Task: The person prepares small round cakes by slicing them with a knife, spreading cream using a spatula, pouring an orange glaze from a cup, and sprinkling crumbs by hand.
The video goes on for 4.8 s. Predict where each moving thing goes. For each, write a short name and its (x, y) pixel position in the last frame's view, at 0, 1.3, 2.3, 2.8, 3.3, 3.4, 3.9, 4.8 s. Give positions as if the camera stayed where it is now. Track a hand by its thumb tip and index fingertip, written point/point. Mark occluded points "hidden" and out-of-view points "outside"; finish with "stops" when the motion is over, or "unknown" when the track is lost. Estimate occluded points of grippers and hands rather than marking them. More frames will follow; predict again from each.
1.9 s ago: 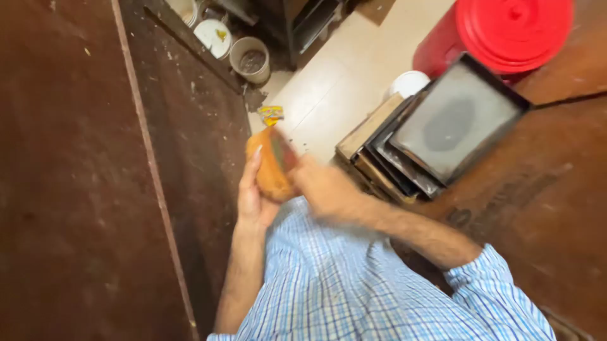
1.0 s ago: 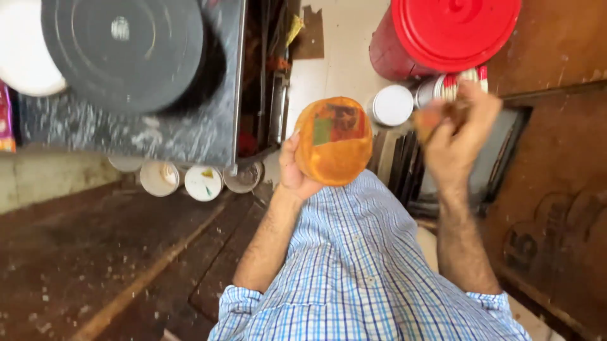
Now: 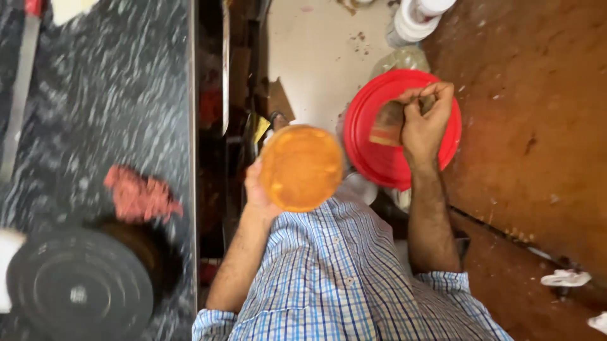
round sponge cake (base layer): (302, 168) (122, 66) (126, 84) (124, 100) (146, 100) stops
long knife with brown handle: hidden hidden (179, 25) (145, 40) (162, 71) (169, 74) (169, 85) (200, 98)
left hand: (258, 159)/(290, 143) (161, 51)/(106, 75) (157, 67)/(105, 102) (119, 124)/(112, 131) (128, 124)/(137, 126) (129, 123)/(140, 126) (135, 125)/(148, 127) (136, 138)/(137, 136)
right hand: (410, 101)/(419, 95) outside (230, 7)/outside (187, 36)/(196, 44) (191, 70)/(205, 75) (194, 72)/(208, 77) (190, 81)/(204, 85) (242, 76)/(255, 78)

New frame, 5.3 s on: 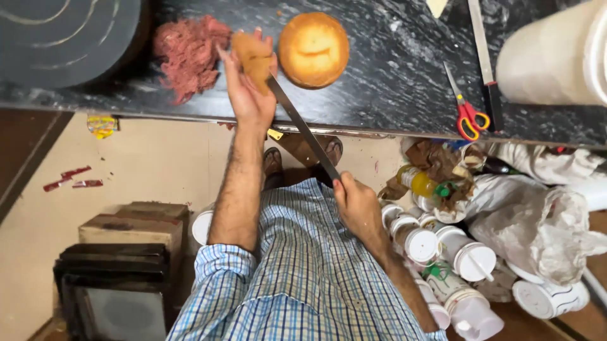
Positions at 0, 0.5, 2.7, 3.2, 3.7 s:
round sponge cake (base layer): (313, 49) (313, 49) hidden hidden (335, 80)
long knife with brown handle: (302, 128) (423, 138) (321, 123) (305, 113) hidden
left hand: (229, 57)/(243, 35) (205, 140)/(217, 132) unknown
right hand: (339, 180)/(343, 185) (406, 177)/(402, 186) (320, 148)/(313, 157) (307, 132)/(300, 137) (295, 136)/(291, 138)

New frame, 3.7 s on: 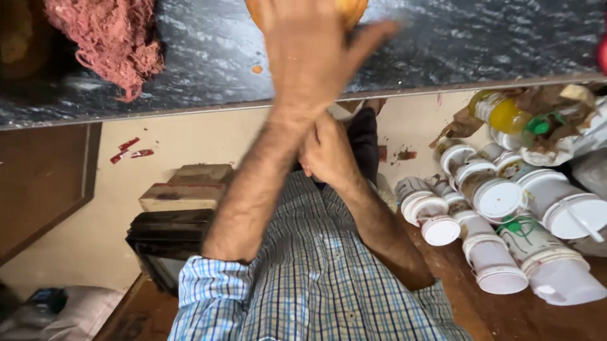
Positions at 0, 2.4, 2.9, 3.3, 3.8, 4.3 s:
round sponge cake (base layer): (349, 11) hidden (318, 48) (334, 39) (314, 6) (314, 6)
round sponge cake layer: hidden hidden hidden hidden outside (175, 2)
long knife with brown handle: hidden (321, 94) (308, 106) (302, 114) (462, 143) (430, 25)
right hand: (297, 116)/(293, 117) (319, 120)/(314, 132) (309, 141)/(304, 144) (306, 148)/(305, 150) (451, 225)/(442, 231) (418, 127)/(426, 119)

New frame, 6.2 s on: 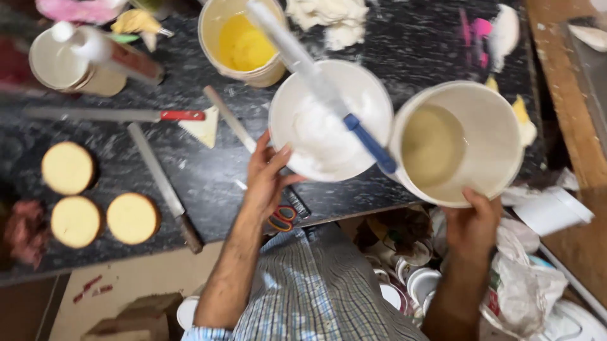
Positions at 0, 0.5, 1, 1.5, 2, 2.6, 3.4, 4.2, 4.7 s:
long knife with brown handle: (165, 188) (165, 188) (169, 177) (196, 163) stops
long knife with black handle: (242, 134) (242, 134) (232, 151) (248, 145) (293, 205) (295, 149) stops
red and yellow scissors: (277, 214) (277, 214) (277, 214) (277, 214) (277, 214) (265, 203) (268, 207) stops
white bucket of cream: (330, 120) (344, 117) stops
blue-handled spatula: (327, 95) (400, 126) stops
white bucket of syrup: (457, 144) (437, 183) (442, 179) stops
small pink-stained pail: outside outside outside outside outside outside outside (363, 313) (305, 256)
left hand: (288, 149)/(279, 127) (300, 161)/(286, 133) (211, 236)/(186, 221) (239, 218)/(214, 197) (245, 220)/(213, 194) (274, 228)/(266, 207) (342, 263)/(344, 255) (304, 312)/(312, 288) (262, 299)/(259, 268)
right hand: (468, 191)/(478, 163) (454, 231)/(449, 219) (258, 218)/(259, 201) (297, 188)/(295, 169) (325, 252)/(333, 237) (378, 271)/(383, 269) outside outside (286, 275)/(298, 264)

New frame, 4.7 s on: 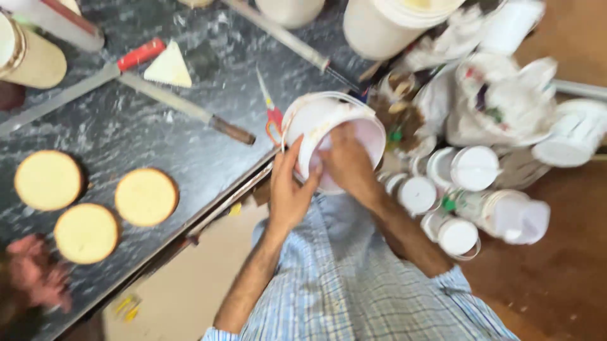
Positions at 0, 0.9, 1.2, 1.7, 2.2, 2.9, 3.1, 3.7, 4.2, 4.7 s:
small pink-stained pail: (334, 142) (347, 61) (343, 55) (344, 46) (340, 46) (343, 42) (339, 43) (341, 38) (321, 58) (238, 75)
small translucent pink cup: hidden hidden (399, 13) outside outside outside outside outside outside (240, 32)
left hand: (319, 168)/(301, 137) (336, 84)/(308, 76) (335, 81)/(306, 73) (335, 78)/(304, 62) (332, 83)/(299, 68) (334, 83)/(300, 65) (331, 85)/(296, 67) (333, 79)/(299, 60) (316, 101)/(280, 82) (235, 109)/(212, 94)
right hand: (327, 154)/(333, 135) outside (403, 9)/(383, 7) outside outside outside outside outside outside (267, 49)/(256, 41)

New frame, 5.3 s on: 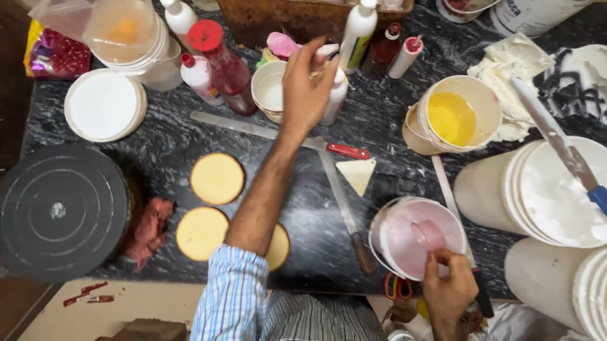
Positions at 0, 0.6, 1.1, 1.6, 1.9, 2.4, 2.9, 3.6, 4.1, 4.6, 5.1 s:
small pink-stained pail: (417, 237) (417, 237) (417, 237) (417, 237) (417, 237) (417, 237) (417, 237) (417, 237) (409, 232) (426, 250) (424, 263)
small translucent pink cup: (427, 237) (450, 236) (437, 238) (446, 222) (433, 227) (430, 225) (442, 228) (443, 237) (424, 241) (439, 267) (438, 279)
white flip-cap bottle with orange label: (180, 19) (156, 20) (213, 85) (269, 150) (302, 189) (293, 187) (351, 216) (360, 226) (318, 198) (304, 177) (362, 161)
left hand: (336, 68)/(323, 44) (171, 27)/(156, 25) unknown
right hand: (432, 254)/(440, 254) (448, 256)/(458, 267) (440, 256)/(446, 267) (444, 247)/(453, 253) (436, 243)/(443, 252) (434, 242)/(441, 247) (451, 240)/(457, 246) (455, 239)/(465, 241) (444, 254)/(458, 232) (448, 284)/(475, 266) (450, 290)/(484, 273)

